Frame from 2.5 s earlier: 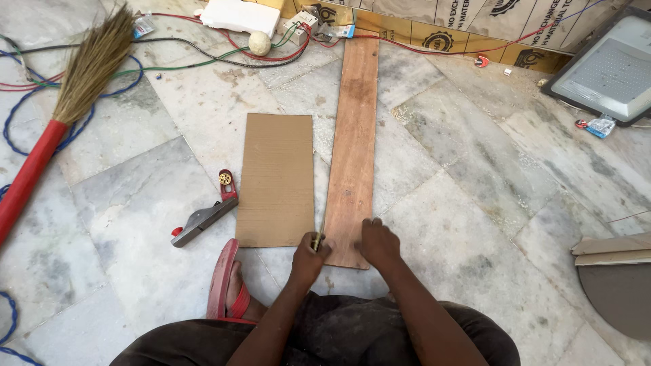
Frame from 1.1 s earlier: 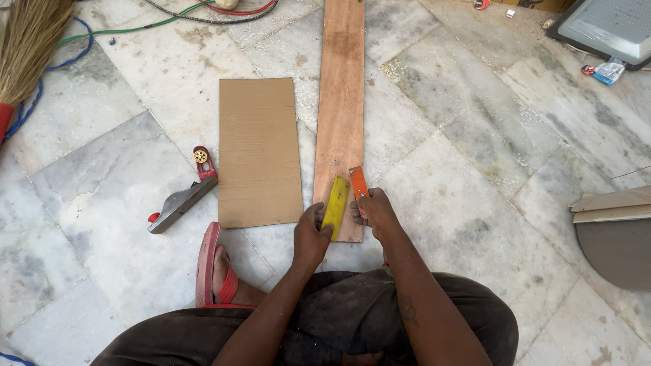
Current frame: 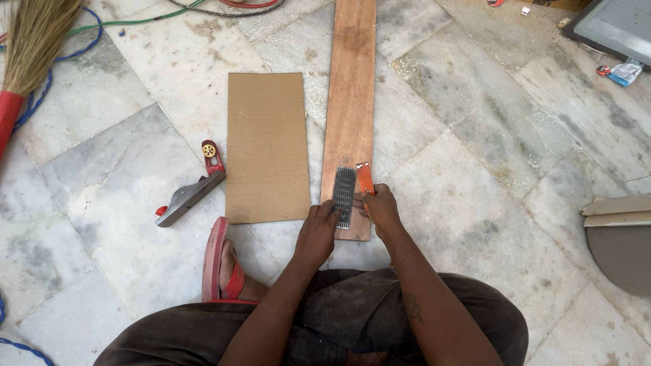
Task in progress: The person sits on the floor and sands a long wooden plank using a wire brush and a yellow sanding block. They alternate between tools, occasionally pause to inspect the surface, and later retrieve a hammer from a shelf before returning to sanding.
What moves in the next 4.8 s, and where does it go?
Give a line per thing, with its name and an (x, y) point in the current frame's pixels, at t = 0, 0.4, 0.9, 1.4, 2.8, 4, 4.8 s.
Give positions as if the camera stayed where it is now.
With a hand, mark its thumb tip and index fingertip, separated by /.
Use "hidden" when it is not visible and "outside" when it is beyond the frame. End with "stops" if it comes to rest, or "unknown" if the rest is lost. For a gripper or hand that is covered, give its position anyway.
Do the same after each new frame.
yellow-backed grey sharpening plate: (344, 197) (341, 216) hidden hidden (323, 183) (330, 182) (337, 189)
orange plane blade: (366, 183) (366, 180) (344, 232) (345, 226) (344, 209) (346, 208) (346, 178)
left hand: (324, 229)/(339, 210) (342, 210)/(335, 193) (324, 236)/(323, 214) (313, 212)/(325, 213) (328, 224)/(323, 195) (338, 243)/(336, 207) (334, 218)/(340, 175)
right hand: (365, 194)/(365, 190) (357, 191)/(363, 186) (335, 252)/(329, 236) (344, 247)/(335, 239) (341, 215)/(339, 203) (345, 210)/(344, 202) (344, 181)/(347, 178)

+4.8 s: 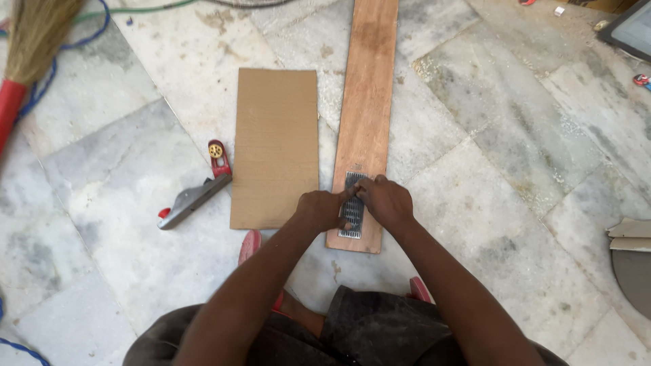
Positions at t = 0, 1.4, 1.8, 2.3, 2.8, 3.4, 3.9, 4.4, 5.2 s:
yellow-backed grey sharpening plate: (353, 205) (348, 198) (348, 198) (348, 198) (348, 198) (344, 188) (341, 195) (341, 192) (336, 189)
orange plane blade: (361, 191) (364, 227) (357, 225) (355, 227) (365, 204) (373, 184) (357, 197) (357, 195) (373, 181)
left hand: (347, 231)/(355, 187) (340, 253)/(349, 221) (337, 269)/(351, 219) (337, 272)/(350, 222) (350, 232)/(354, 200) (352, 223)/(342, 199) (353, 230)/(340, 202) (351, 228)/(339, 198) (329, 213)/(321, 205)
right hand: (359, 195)/(363, 191) (363, 235)/(364, 222) (356, 232)/(359, 216) (354, 235)/(360, 224) (363, 210)/(365, 199) (371, 191)/(377, 181) (356, 204)/(356, 189) (354, 202)/(355, 189) (358, 185)/(369, 188)

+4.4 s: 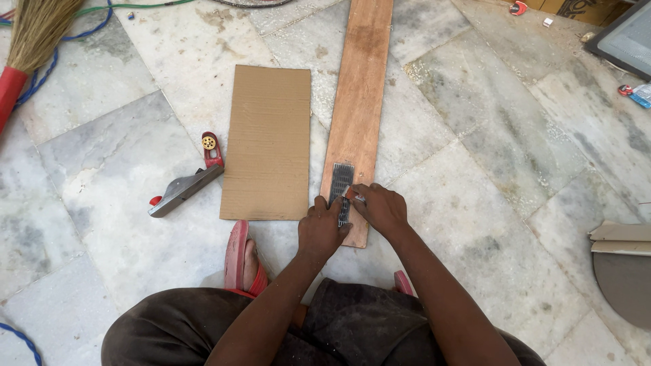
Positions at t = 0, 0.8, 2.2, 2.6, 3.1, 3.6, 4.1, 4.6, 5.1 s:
yellow-backed grey sharpening plate: (341, 192) (336, 190) (398, 150) (382, 150) (385, 152) (377, 160) (356, 187) (327, 189) (341, 179)
orange plane blade: (356, 196) (373, 184) (419, 166) (407, 158) (409, 158) (400, 163) (377, 186) (352, 190) (362, 197)
left hand: (349, 228)/(338, 199) (329, 213)/(321, 205) (387, 257)/(383, 211) (322, 184)/(294, 157) (388, 230)/(376, 191) (391, 276)/(403, 252) (326, 281)/(340, 261) (313, 176)/(337, 183) (307, 167)/(327, 170)
right hand: (353, 203)/(355, 190) (358, 187)/(368, 191) (406, 155)/(404, 158) (392, 154)/(389, 158) (394, 158)/(391, 160) (386, 161)/(384, 166) (364, 189)/(362, 191) (333, 196)/(336, 200) (346, 185)/(347, 190)

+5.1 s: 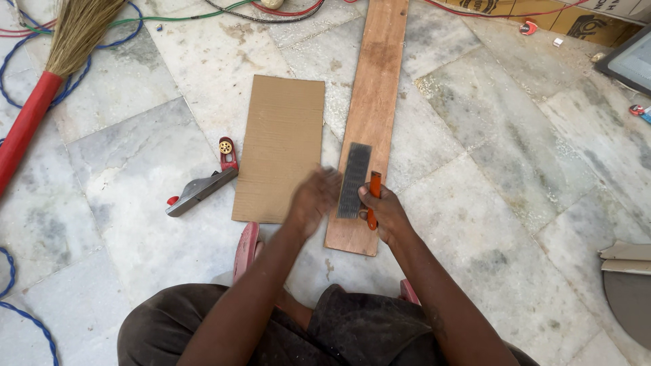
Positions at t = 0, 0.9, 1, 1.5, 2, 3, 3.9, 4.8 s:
yellow-backed grey sharpening plate: (354, 180) (357, 207) (358, 208) (357, 203) (347, 201) (343, 209) (326, 189) (348, 159)
orange plane blade: (374, 198) (376, 203) (373, 204) (370, 203) (366, 205) (405, 191) (364, 199) hidden
left hand: (322, 167)/(340, 171) (353, 249)/(355, 197) (353, 250)/(356, 197) (355, 239)/(354, 193) (343, 232)/(344, 195) (359, 233)/(359, 208) (317, 186)/(326, 169) (312, 151)/(349, 152)
right hand: (359, 186)/(360, 191) (364, 213)/(374, 212) (363, 210)/(373, 200) (364, 206)/(370, 186) (360, 209)/(363, 198) (397, 194)/(404, 188) (362, 208)/(367, 196) (321, 211)/(326, 159)

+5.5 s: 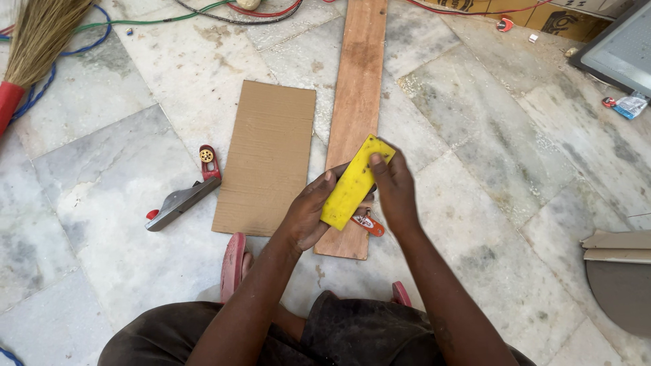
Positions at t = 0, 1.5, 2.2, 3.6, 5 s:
yellow-backed grey sharpening plate: (357, 182) (341, 198) (297, 174) (313, 170) (346, 206)
orange plane blade: (368, 223) (353, 216) (318, 186) (331, 185) (378, 205)
left hand: (327, 169)/(361, 164) (338, 200)/(346, 199) (299, 174)/(309, 168) (314, 172)/(326, 167) (360, 238)/(343, 200)
right hand: (380, 155)/(375, 144) (353, 192)/(348, 192) (294, 299)/(288, 253) (297, 252)/(304, 220) (378, 208)/(375, 204)

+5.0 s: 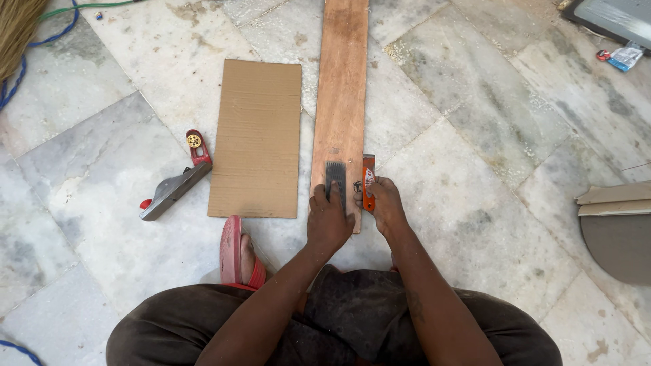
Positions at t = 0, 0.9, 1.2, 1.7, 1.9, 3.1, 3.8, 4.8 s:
yellow-backed grey sharpening plate: (336, 187) (340, 196) (339, 199) (335, 201) (339, 199) (338, 187) stops
orange plane blade: (368, 183) (366, 177) (364, 178) (362, 187) (352, 203) (349, 212) (344, 210) (352, 196)
left hand: (353, 218)/(333, 181) (341, 233)/(336, 190) (333, 230)/(335, 192) (327, 223)/(325, 188) (328, 219)/(323, 196) (332, 244)/(340, 206) (333, 233)/(333, 201) (323, 212)/(332, 177)
right hand: (369, 186)/(366, 183) (356, 186)/(361, 185) (353, 188)/(359, 187) (358, 188)/(355, 185) (354, 210)/(349, 196) (347, 215)/(346, 207) (343, 219)/(347, 203) (347, 197)/(351, 194)

